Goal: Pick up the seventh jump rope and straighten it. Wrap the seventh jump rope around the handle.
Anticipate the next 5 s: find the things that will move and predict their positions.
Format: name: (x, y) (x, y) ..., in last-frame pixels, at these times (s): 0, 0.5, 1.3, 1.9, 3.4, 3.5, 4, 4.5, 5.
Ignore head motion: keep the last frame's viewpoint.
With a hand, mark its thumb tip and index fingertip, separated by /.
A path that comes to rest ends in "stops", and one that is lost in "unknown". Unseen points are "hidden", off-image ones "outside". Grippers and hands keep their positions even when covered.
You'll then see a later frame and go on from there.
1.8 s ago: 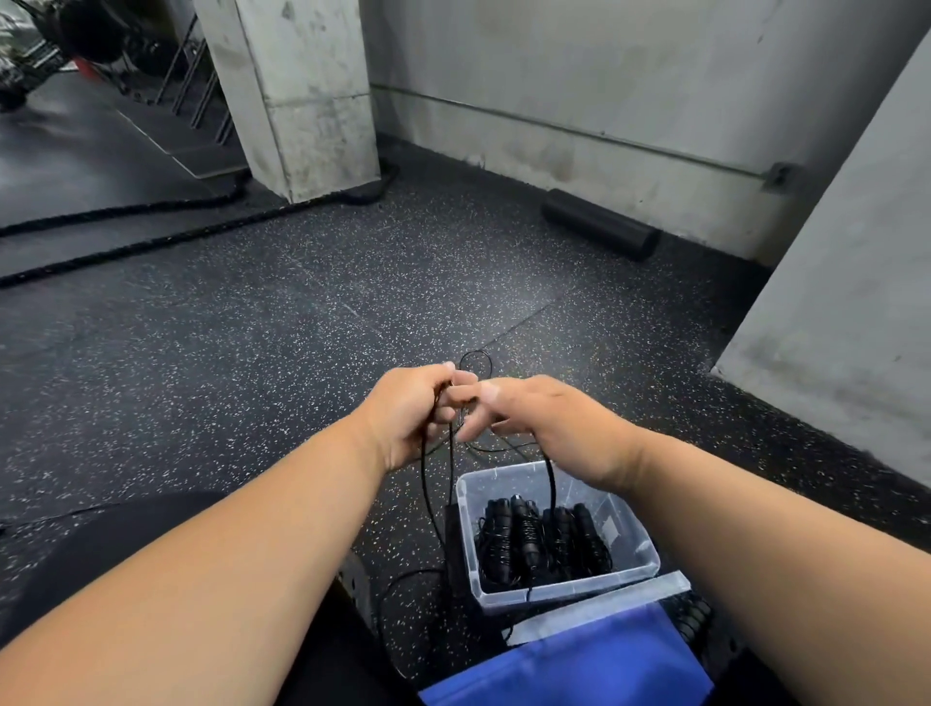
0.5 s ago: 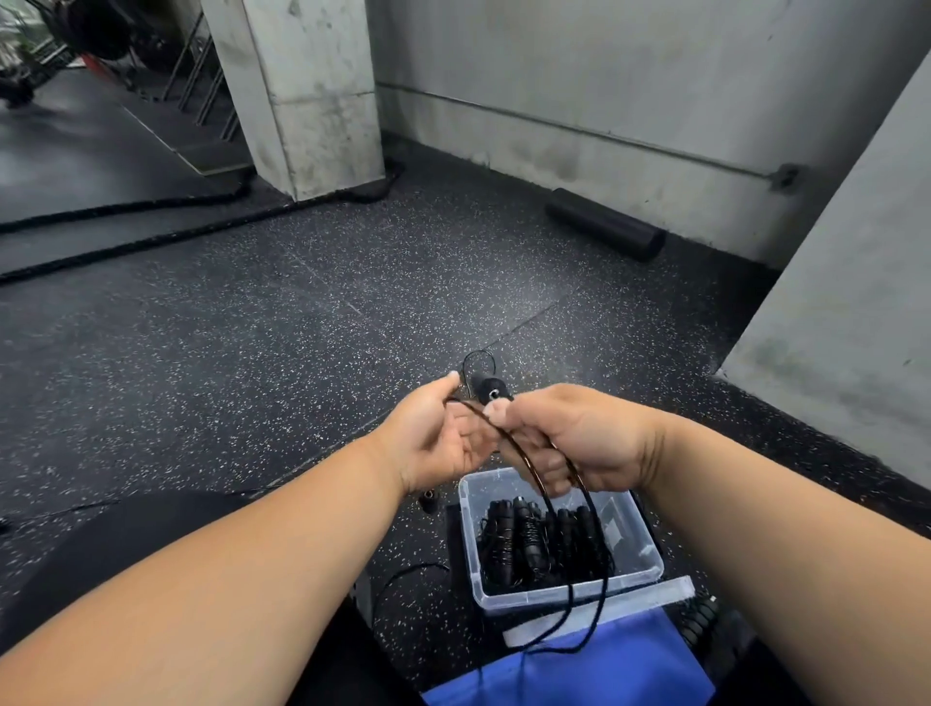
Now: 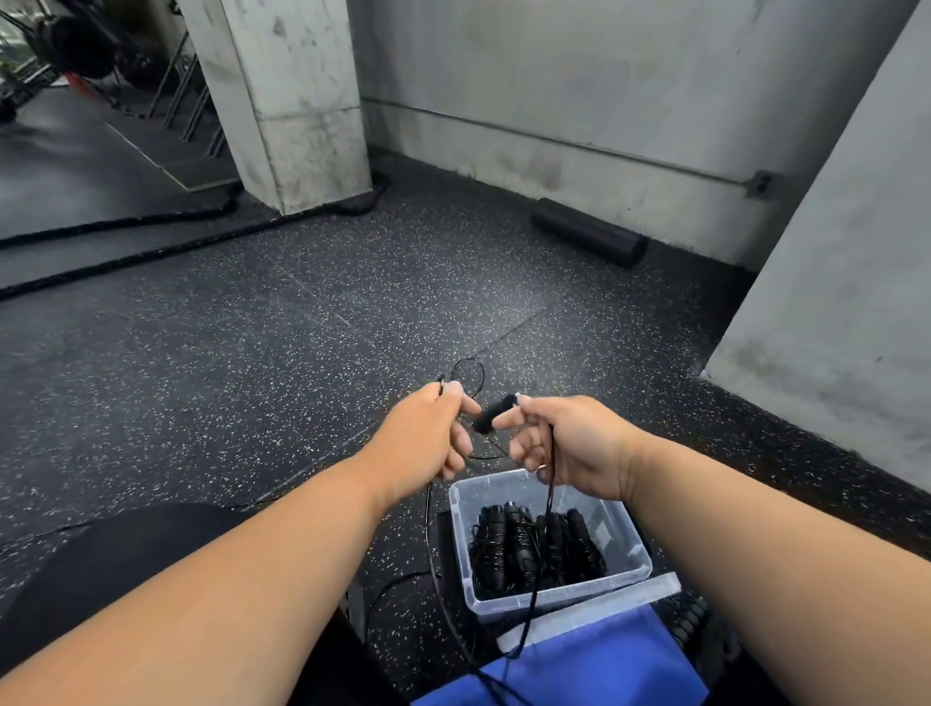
black jump rope with foam handles: (495, 416) (511, 453) (477, 476) (476, 487) (501, 451) (501, 444) (447, 357) (445, 418) (534, 535)
left hand: (451, 385)/(471, 409) (528, 499)/(507, 529) (498, 491)/(514, 454) (490, 497)/(527, 430) (495, 509)/(477, 445) (491, 488)/(483, 429) (494, 379)/(482, 378) (466, 477)/(431, 427) (509, 594)/(517, 523)
right hand: (518, 399)/(492, 429) (520, 403)/(501, 412) (533, 400)/(554, 413) (531, 364)/(546, 380) (546, 459)/(523, 433) (545, 460)/(528, 432) (437, 519)/(423, 508) (500, 442)/(533, 438) (496, 479)/(513, 461)

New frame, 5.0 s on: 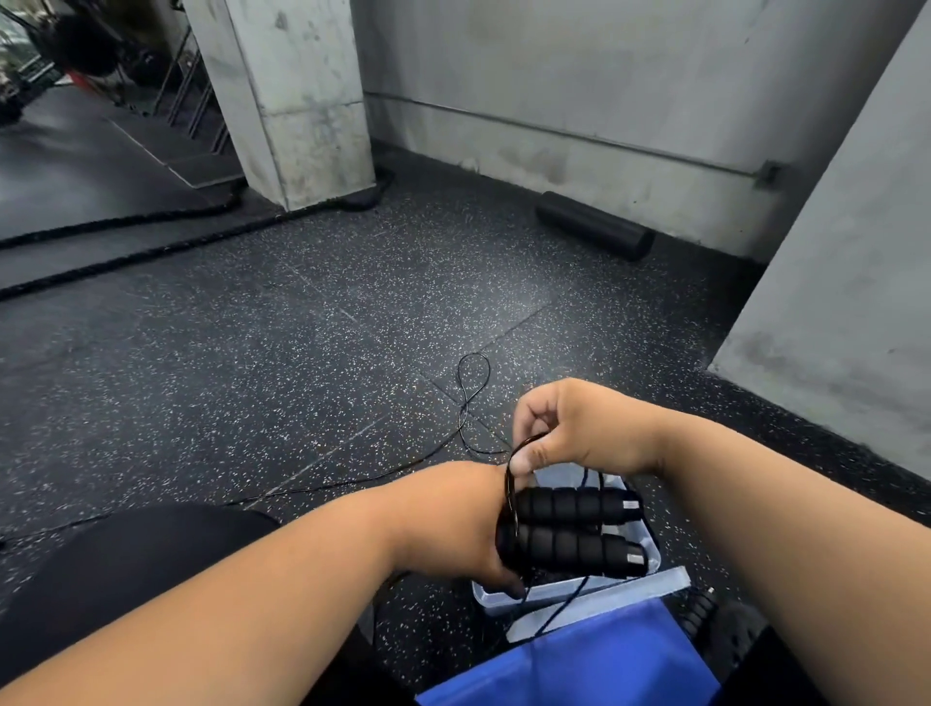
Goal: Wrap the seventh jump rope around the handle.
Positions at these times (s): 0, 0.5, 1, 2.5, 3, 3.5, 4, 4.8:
black jump rope with foam handles: (545, 527) (484, 416) (481, 396) (441, 415) (492, 506) (461, 476) (509, 476) (488, 448)
left hand: (521, 586)/(528, 515) (498, 476)/(485, 387) (494, 461)/(486, 394) (433, 463)/(423, 417) (490, 564)/(484, 510) (476, 530)/(457, 511) (517, 543)/(502, 469) (506, 507)/(496, 416)
right hand: (507, 471)/(523, 454) (493, 466)/(490, 469) (510, 433)/(524, 467) (479, 466)/(510, 477) (482, 495)/(493, 481) (479, 531)/(479, 520) (501, 431)/(521, 452) (518, 458)/(501, 467)

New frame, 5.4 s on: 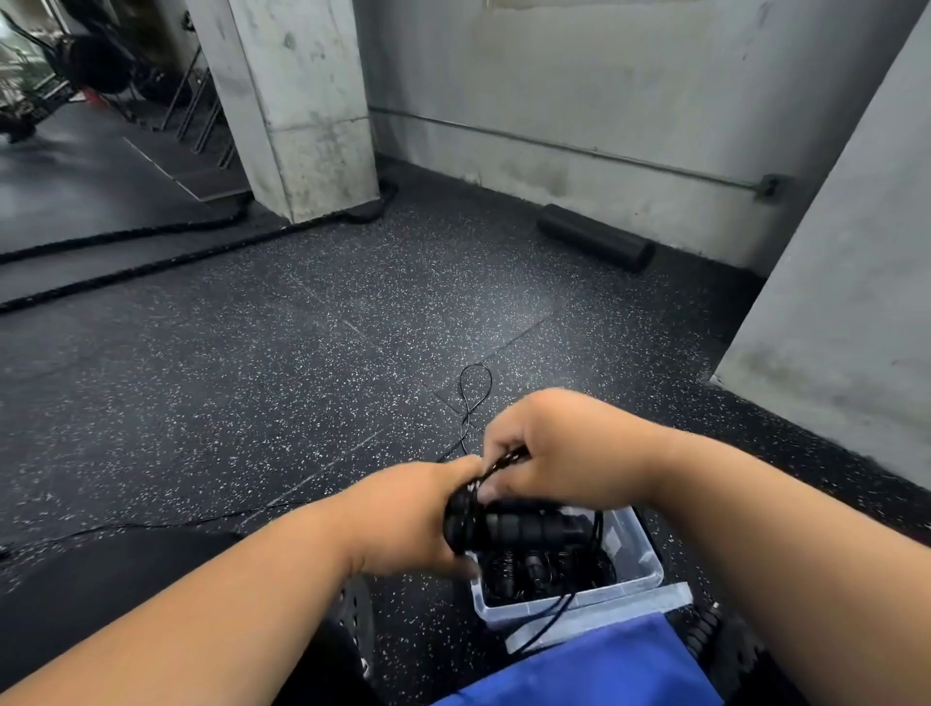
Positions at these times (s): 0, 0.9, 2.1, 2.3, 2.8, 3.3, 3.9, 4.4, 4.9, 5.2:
black jump rope with foam handles: (492, 521) (455, 444) (515, 489) (516, 492) (501, 476) (470, 495) (511, 478) (451, 450) (512, 507) (486, 460)
left hand: (476, 571)/(491, 489) (464, 491)/(447, 421) (523, 557)/(528, 460) (525, 567)/(525, 475) (527, 546)/(505, 400) (470, 557)/(486, 443) (525, 550)/(525, 450) (465, 510)/(462, 417) (515, 593)/(528, 466) (517, 524)/(486, 431)
right hand: (480, 488)/(501, 476) (492, 508)/(501, 499) (498, 431)/(509, 434) (506, 427)/(522, 431) (499, 467)/(509, 495) (508, 516)/(516, 513) (501, 423)/(519, 440) (497, 486)/(519, 489) (513, 449)/(534, 454) (502, 452)/(509, 462)

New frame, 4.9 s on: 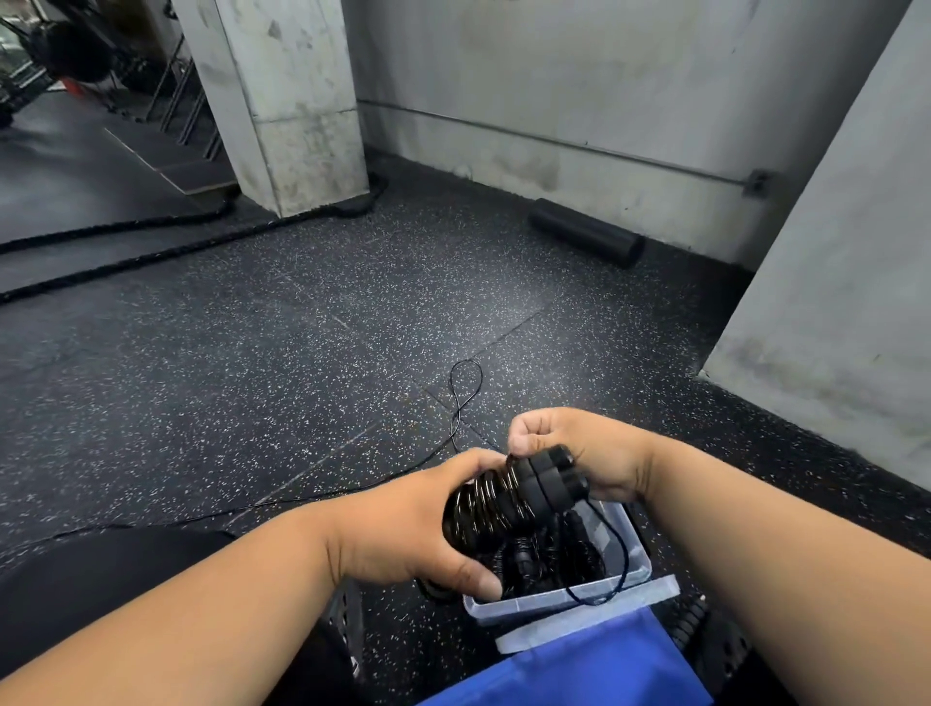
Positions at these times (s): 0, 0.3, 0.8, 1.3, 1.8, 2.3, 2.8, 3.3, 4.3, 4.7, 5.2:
black jump rope with foam handles: (498, 505) (472, 458) (432, 420) (445, 419) (454, 420) (456, 410) (462, 413) (442, 392) (449, 390) (441, 389) (431, 390)
left hand: (500, 592)/(514, 464) (503, 523)/(472, 429) (475, 441)/(440, 385) (471, 423)/(464, 401) (476, 412)/(475, 410) (468, 387)/(479, 396) (485, 387)/(477, 395) (467, 376)/(457, 369) (486, 386)/(448, 369) (474, 379)/(439, 365) (466, 371)/(439, 372)
right hand: (499, 447)/(520, 451) (489, 450)/(495, 460) (484, 461)/(477, 489) (507, 402)/(525, 432) (541, 385)/(515, 431) (528, 388)/(514, 442) (530, 384)/(514, 434) (522, 396)/(532, 397) (468, 456)/(476, 462) (460, 465)/(462, 459) (451, 463)/(455, 439)

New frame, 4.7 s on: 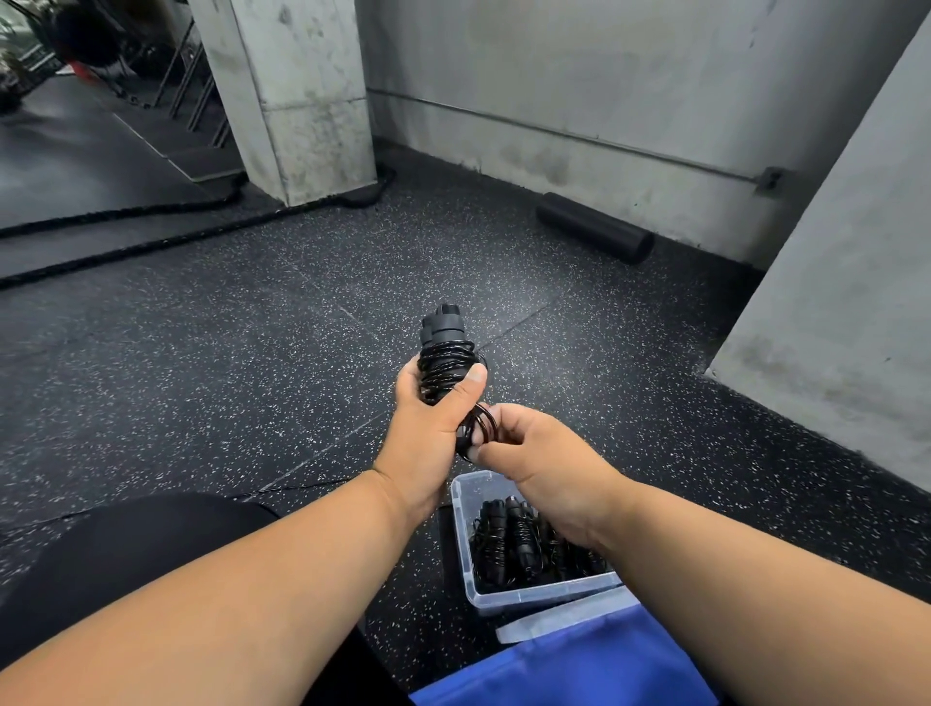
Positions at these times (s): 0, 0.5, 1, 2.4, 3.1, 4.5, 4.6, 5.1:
black jump rope with foam handles: (451, 378) (441, 379) (418, 379) (475, 416) (470, 410) (491, 414) (488, 411) (482, 413)
left hand: (484, 370)/(448, 355) (478, 361)/(449, 362) (451, 362)/(418, 357) (486, 386)/(524, 402) (496, 418)/(519, 409) (512, 411)/(525, 411) (509, 405)/(519, 408) (500, 405)/(494, 400)
right hand: (469, 455)/(471, 449) (461, 453)/(464, 429) (498, 412)/(498, 430) (498, 424)/(517, 411) (510, 410)/(501, 402) (525, 402)/(556, 413) (519, 394)/(548, 407) (524, 399)/(504, 410)

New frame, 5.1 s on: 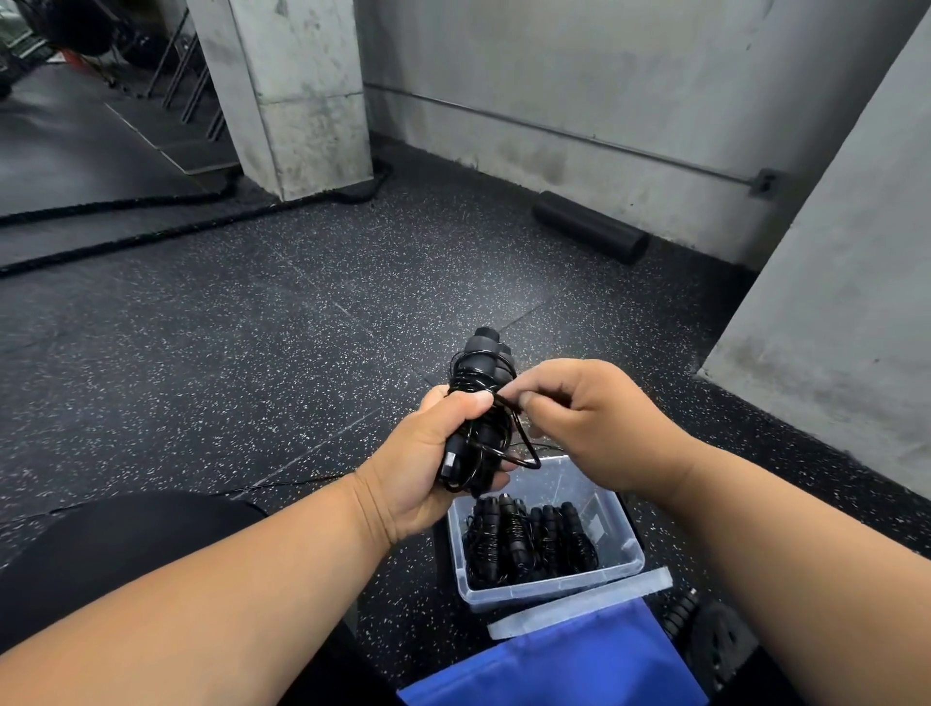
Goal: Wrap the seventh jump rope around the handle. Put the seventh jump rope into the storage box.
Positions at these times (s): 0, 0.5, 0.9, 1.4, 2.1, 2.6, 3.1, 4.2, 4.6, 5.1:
black jump rope with foam handles: (477, 409) (496, 415) (505, 445) (499, 455) (521, 451) (578, 497) (562, 502) (558, 501) (550, 501) (554, 508)
left hand: (495, 401)/(489, 397) (505, 402)/(505, 399) (521, 421)/(514, 428) (523, 454)/(502, 434) (536, 422)/(549, 450) (517, 404)/(511, 415) (514, 399)/(509, 408) (524, 408)/(521, 417) stops
right hand: (519, 396)/(499, 406) (530, 404)/(545, 381) (545, 388)/(529, 379) (574, 396)/(568, 392) (543, 399)/(531, 411) (593, 477)/(595, 492) (589, 477)/(584, 475) (580, 478)/(574, 509) (568, 482)/(564, 498) (573, 487)/(569, 535)

